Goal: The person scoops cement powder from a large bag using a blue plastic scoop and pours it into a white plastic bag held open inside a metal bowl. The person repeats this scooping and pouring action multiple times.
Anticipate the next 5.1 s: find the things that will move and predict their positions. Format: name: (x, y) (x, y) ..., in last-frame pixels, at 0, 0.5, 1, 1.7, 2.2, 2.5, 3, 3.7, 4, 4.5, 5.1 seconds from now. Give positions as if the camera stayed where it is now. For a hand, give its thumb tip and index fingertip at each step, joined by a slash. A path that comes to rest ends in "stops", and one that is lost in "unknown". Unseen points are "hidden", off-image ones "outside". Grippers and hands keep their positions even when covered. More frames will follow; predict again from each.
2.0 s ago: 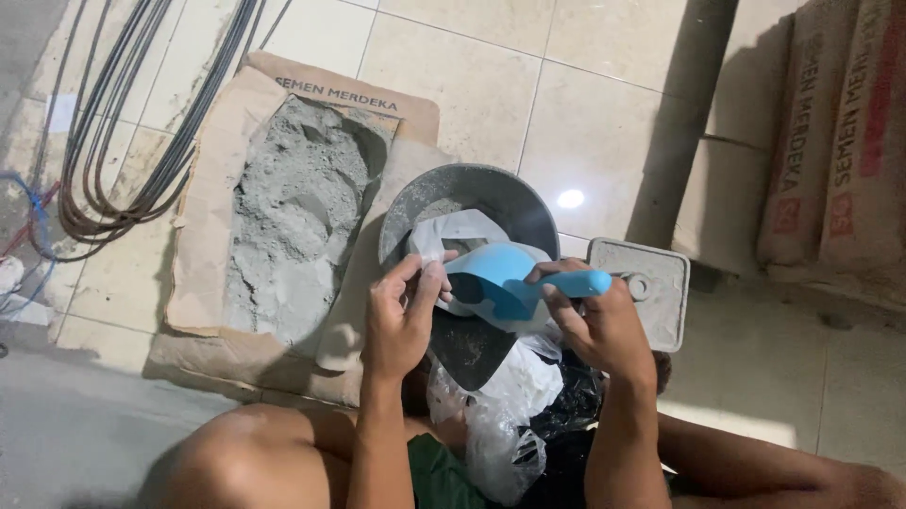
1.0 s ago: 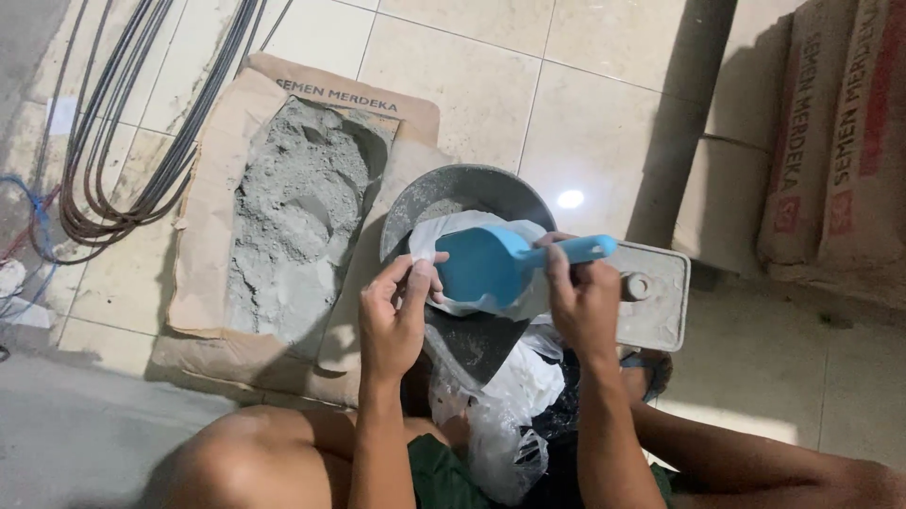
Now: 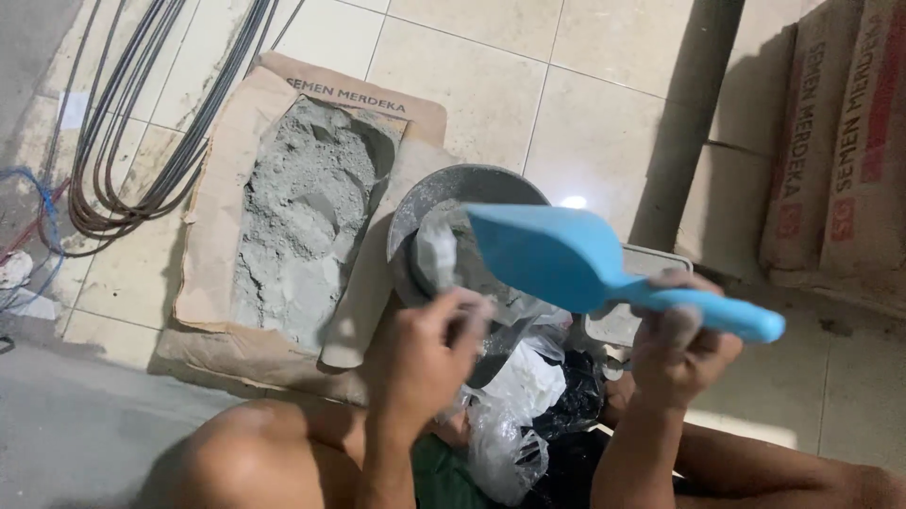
blue plastic scoop: (573, 263) (585, 226) (503, 170) (478, 168) (524, 128) (435, 155) (349, 161) (350, 159) (354, 147) (386, 147) (524, 168)
left hand: (486, 310)/(486, 314) (549, 309)/(550, 303) (478, 287)/(414, 264) (445, 266)/(459, 272) (439, 270)/(448, 276) (444, 269)/(455, 279) (442, 279)/(434, 273) (445, 277)/(455, 292) (442, 279)/(452, 294) (453, 283)/(464, 298) (426, 266)/(433, 289)
right hand: (678, 311)/(659, 292) (733, 272)/(698, 251) (618, 262)/(593, 234) (584, 240)/(559, 212) (646, 204)/(624, 175) (563, 150)/(538, 134) (358, 144)/(369, 156) (365, 118)/(371, 154) (397, 104)/(388, 136) (493, 135)/(475, 137) (619, 243)/(605, 225)

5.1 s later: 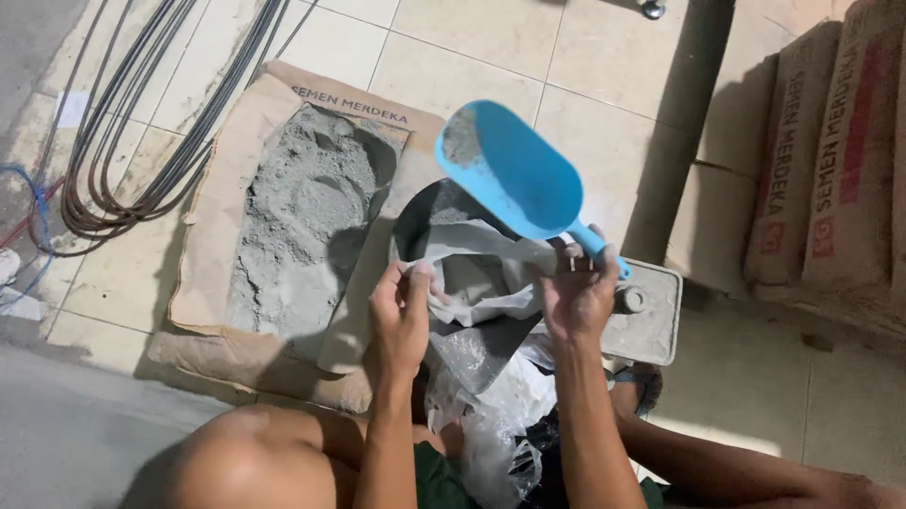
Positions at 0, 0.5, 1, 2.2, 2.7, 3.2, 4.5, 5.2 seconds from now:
blue plastic scoop: (520, 178) (516, 194) (522, 203) (550, 264) (563, 264) (566, 264) (517, 124) (450, 133)
left hand: (427, 271)/(434, 293) (446, 259)/(435, 254) (474, 286)/(426, 278) (421, 270)/(435, 262) (432, 273)/(442, 262) (431, 271)/(443, 259) (437, 301)/(403, 257) (533, 344)/(522, 343)
right hand: (611, 250)/(597, 233) (626, 254)/(604, 232) (633, 255)/(610, 237) (679, 265)/(646, 253) (698, 274)/(661, 262) (697, 274)/(661, 263) (595, 219)/(587, 191) (563, 198)/(547, 172)

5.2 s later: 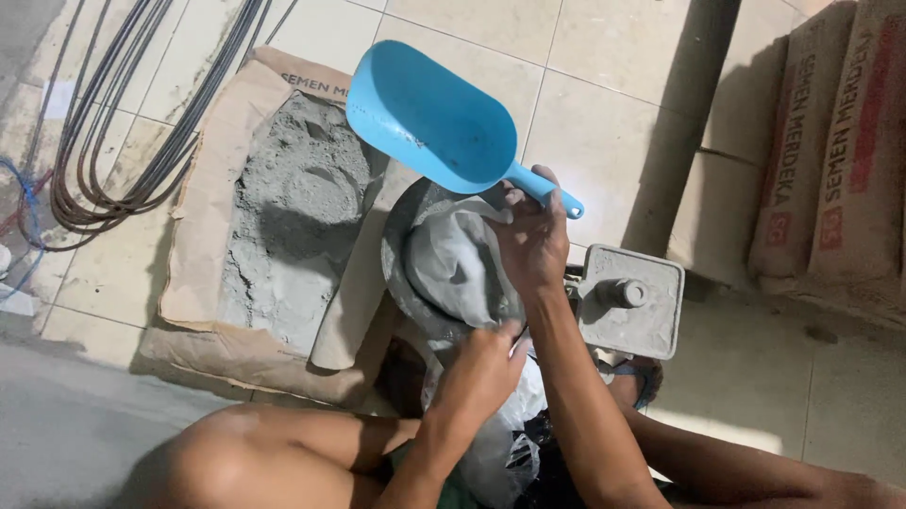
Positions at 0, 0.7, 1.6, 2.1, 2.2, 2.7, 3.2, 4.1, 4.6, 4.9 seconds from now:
blue plastic scoop: (443, 124) (486, 128) (342, 131) (327, 161) (327, 163) (341, 159) (389, 135) (487, 164) (492, 181) (492, 184)
left hand: (528, 345)/(517, 343) (408, 254)/(420, 269) (430, 290)/(416, 276) (426, 284)/(415, 274) (430, 284)/(419, 275) (424, 283)/(415, 272) (417, 271)/(425, 279) (442, 278)/(416, 249) (467, 293)/(461, 296) (486, 324)/(477, 327)
right hand: (561, 194)/(544, 166) (588, 202)/(573, 177) (370, 118)/(362, 114) (345, 136)/(349, 152) (343, 137)/(350, 163) (384, 115)/(376, 139) (495, 143)/(476, 142) (599, 239)/(579, 212) (605, 255)/(583, 228) (603, 256)/(583, 227)

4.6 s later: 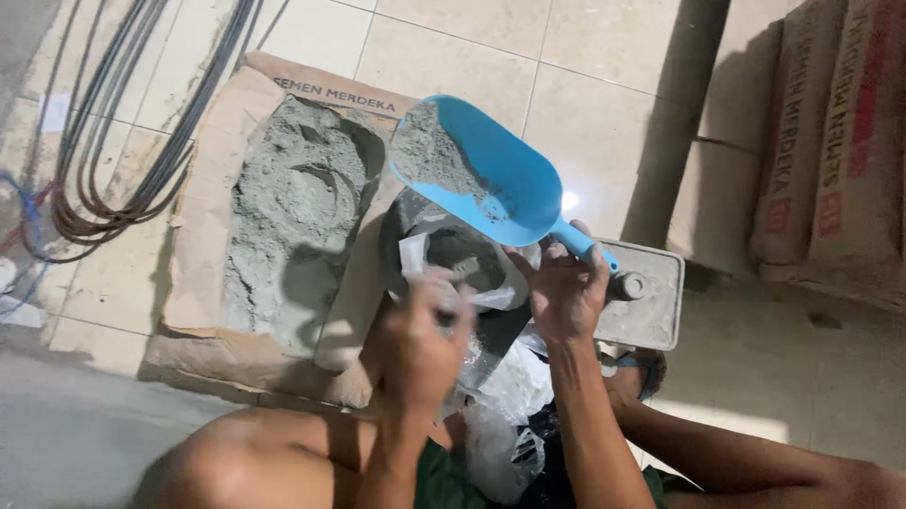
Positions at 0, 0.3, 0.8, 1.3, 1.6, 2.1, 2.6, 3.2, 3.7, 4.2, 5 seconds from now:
blue plastic scoop: (488, 178) (488, 181) (479, 189) (501, 197) (553, 233) (559, 256) (558, 253) (562, 253) (565, 253) (567, 248) (567, 262)
left hand: (466, 290)/(459, 293) (486, 321)/(478, 324) (450, 281)/(401, 255) (429, 301)/(415, 263) (429, 300)/(411, 261) (430, 299)/(432, 300) (430, 299)/(432, 303) (410, 280)/(391, 265) (415, 286)/(400, 270) (512, 334)/(495, 312) (529, 341)/(523, 341)
right hand: (603, 249)/(580, 222) (601, 249)/(580, 221) (594, 257)/(573, 226) (627, 259)/(602, 231) (689, 255)/(658, 231) (698, 260)/(656, 240) (695, 262)/(655, 244) (704, 265)/(664, 249) (707, 274)/(671, 254) (712, 267)/(677, 253) (702, 292)/(668, 270)

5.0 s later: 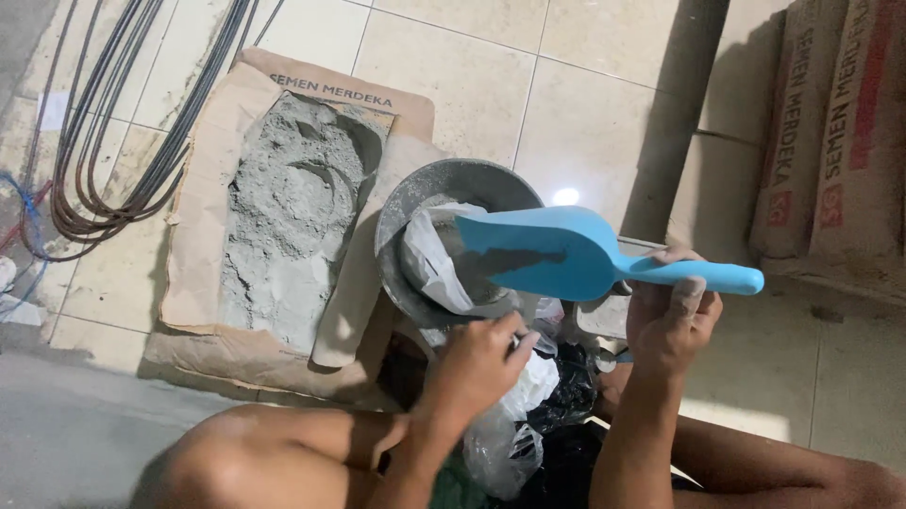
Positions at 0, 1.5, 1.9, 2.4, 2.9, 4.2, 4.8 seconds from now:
blue plastic scoop: (563, 256) (487, 156) (541, 147) (541, 188) (553, 264) (497, 277) (497, 281)
left hand: (527, 336)/(521, 336) (493, 300)/(411, 269) (425, 310)/(425, 311) (443, 286)/(442, 300) (429, 306)/(446, 299) (424, 294)/(454, 301) (417, 292)/(456, 303)
right hand: (699, 285)/(666, 264) (583, 257)/(569, 224) (614, 253)/(611, 219) (674, 277)/(656, 220) (713, 315)/(647, 288) (534, 324)/(509, 292) (536, 327)/(511, 298)

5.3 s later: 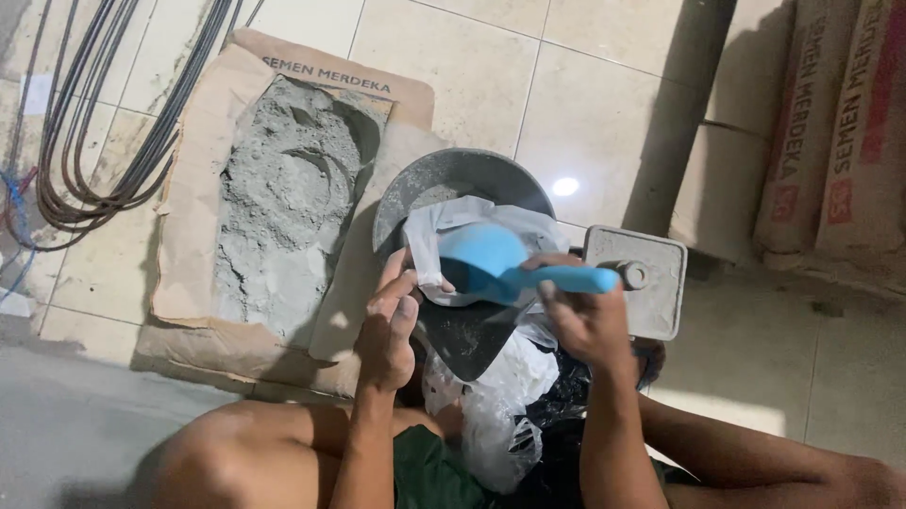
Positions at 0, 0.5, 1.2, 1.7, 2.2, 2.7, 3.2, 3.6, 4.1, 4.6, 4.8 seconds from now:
blue plastic scoop: (503, 264) (507, 256) (521, 257) (524, 242) (538, 263) (584, 256) (592, 244) (544, 179) (511, 164) (504, 159) (473, 165)
white plastic bag: (477, 252) (475, 254) (477, 251) (474, 252) (470, 254) (459, 259) (458, 254) (472, 254) (474, 252) (468, 254) (461, 258)
left hand: (414, 297)/(451, 289) (416, 296)/(454, 289) (427, 294)/(453, 286) (422, 293)/(451, 287) (414, 285)/(443, 293) (504, 343)/(489, 294) (494, 323)/(494, 316) (459, 273)/(454, 262) (464, 282)/(468, 288) (468, 304)/(468, 294) (502, 339)/(481, 301)
right hand: (540, 285)/(527, 269) (551, 281)/(540, 271) (578, 288)/(559, 275) (553, 266)/(549, 254) (604, 300)/(595, 284) (721, 302)/(692, 289) (741, 309)/(709, 277) (663, 266)/(639, 235) (615, 254)/(603, 226) (613, 247)/(601, 214) (588, 231)/(574, 202)

